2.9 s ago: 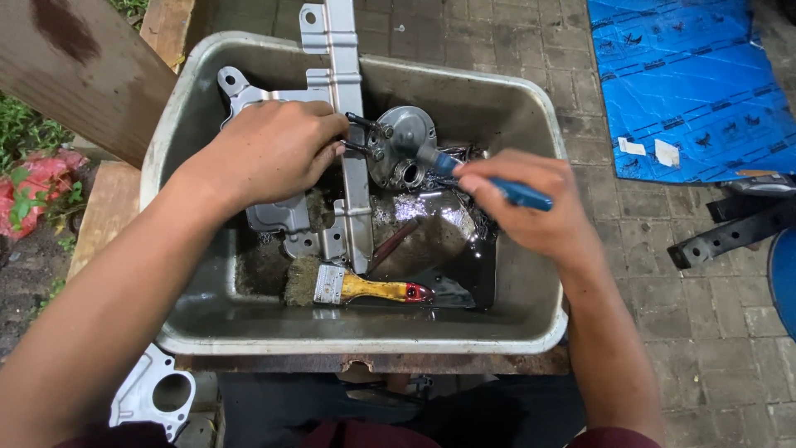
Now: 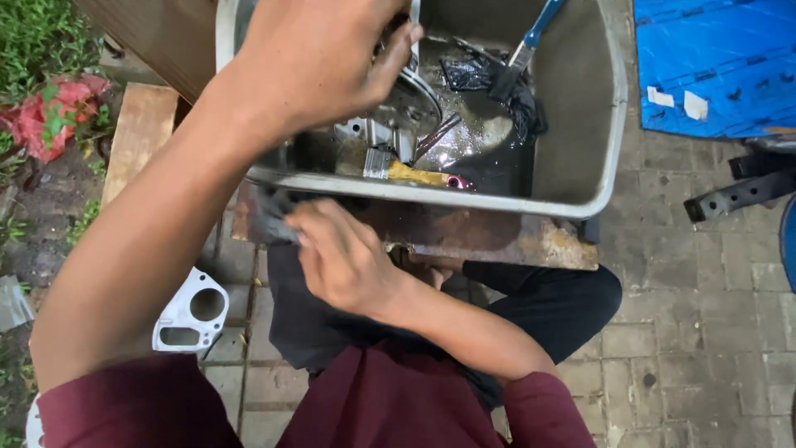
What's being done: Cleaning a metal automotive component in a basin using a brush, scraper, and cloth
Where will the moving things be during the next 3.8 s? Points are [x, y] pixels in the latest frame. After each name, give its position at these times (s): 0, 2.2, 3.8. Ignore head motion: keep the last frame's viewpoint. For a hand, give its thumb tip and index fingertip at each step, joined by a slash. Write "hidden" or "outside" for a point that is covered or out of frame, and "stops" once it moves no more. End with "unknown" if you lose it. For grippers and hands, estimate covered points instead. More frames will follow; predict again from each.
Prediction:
grey cloth: [274, 218] [499, 13] outside
left hand: [406, 35]/[385, 20] outside outside
right hand: [309, 244]/[298, 225] [466, 34]/[455, 37] outside

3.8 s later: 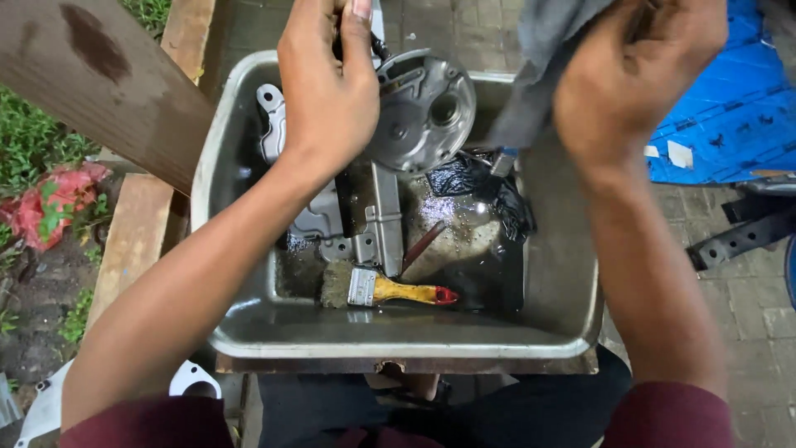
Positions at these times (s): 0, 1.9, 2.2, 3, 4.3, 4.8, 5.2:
round metal cover with studs: [417, 111] [425, 88] [439, 143] [448, 159] [462, 113] [451, 118] [454, 122]
grey cloth: [541, 56] [563, 98] [465, 76] [467, 105] [491, 77] [489, 125] [489, 147]
left hand: outside/[354, 31] outside/[343, 10] outside/[438, 16] [481, 20]/[465, 54] [474, 202]/outside [469, 207]/outside [452, 207]/outside
right hand: outside/[597, 2] [555, 104]/[593, 70] [466, 103]/[466, 93] [432, 223]/[433, 102] [428, 182]/[447, 90] [510, 96]/[460, 89] [500, 95]/[493, 67]

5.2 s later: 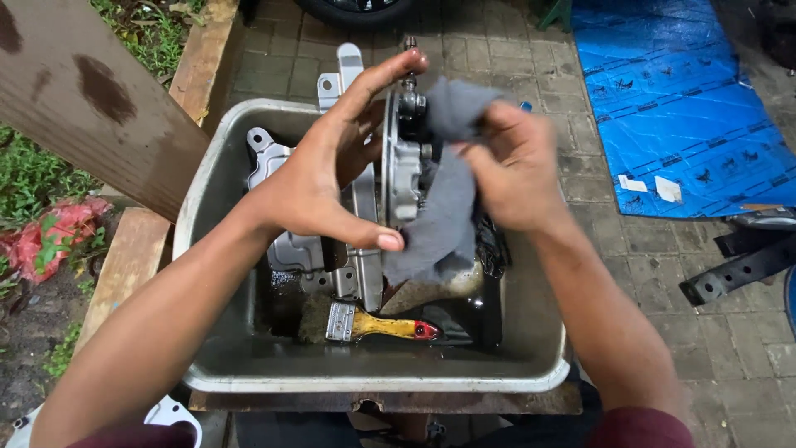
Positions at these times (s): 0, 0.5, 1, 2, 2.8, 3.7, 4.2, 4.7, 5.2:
round metal cover with studs: [400, 159] [395, 174] [449, 170] [396, 111] [420, 117] [398, 132] [406, 166] [422, 133] [416, 134]
grey cloth: [448, 180] [397, 110] [355, 185] [436, 183] [450, 141] [430, 115] [425, 134] [457, 136] [498, 89]
left hand: [400, 235]/[409, 53] [384, 222]/[400, 71] [384, 155]/[398, 44] [368, 79]/[367, 90] [414, 116]/[409, 129] [408, 95]/[406, 113] [396, 95]/[382, 133] [404, 100]/[397, 125] [374, 84]/[365, 124]
right hand: [456, 134]/[447, 110] [439, 167]/[418, 117] [401, 202]/[412, 202] [472, 161]/[462, 154] [455, 95]/[465, 108] [420, 140]/[427, 138] [413, 143]/[413, 137] [491, 93]/[491, 87] [541, 97]/[528, 57]

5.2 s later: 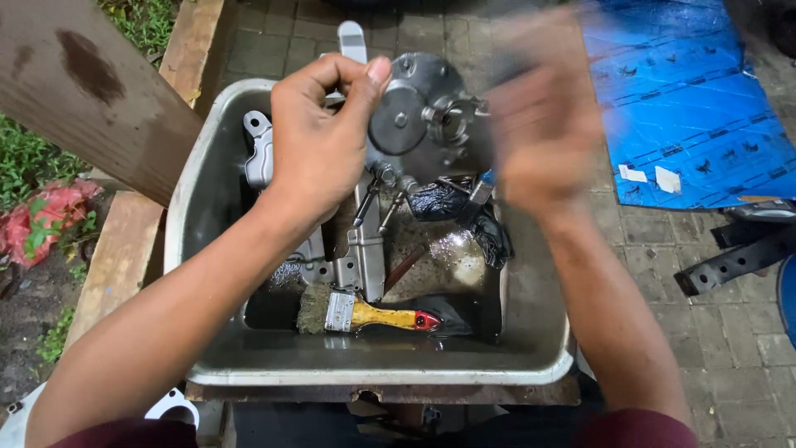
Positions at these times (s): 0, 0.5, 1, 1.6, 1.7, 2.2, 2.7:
round metal cover with studs: [423, 117] [400, 133] [350, 79] [294, 194] [308, 201] [417, 245] [375, 334]
grey cloth: [512, 68] [452, 139] [497, 112] [705, 180] [714, 220] hidden hidden
left hand: [379, 61]/[369, 105] [378, 62]/[363, 109] [318, 9]/[314, 43] [280, 142]/[263, 168] [292, 151]/[275, 175] [412, 200]/[390, 220] [336, 318]/[326, 328]
right hand: [560, 77]/[547, 33] [455, 116]/[463, 98] [577, 46]/[609, 11] [784, 151]/[770, 161] outside/[781, 205] [597, 207]/[611, 195] [560, 319]/[565, 307]

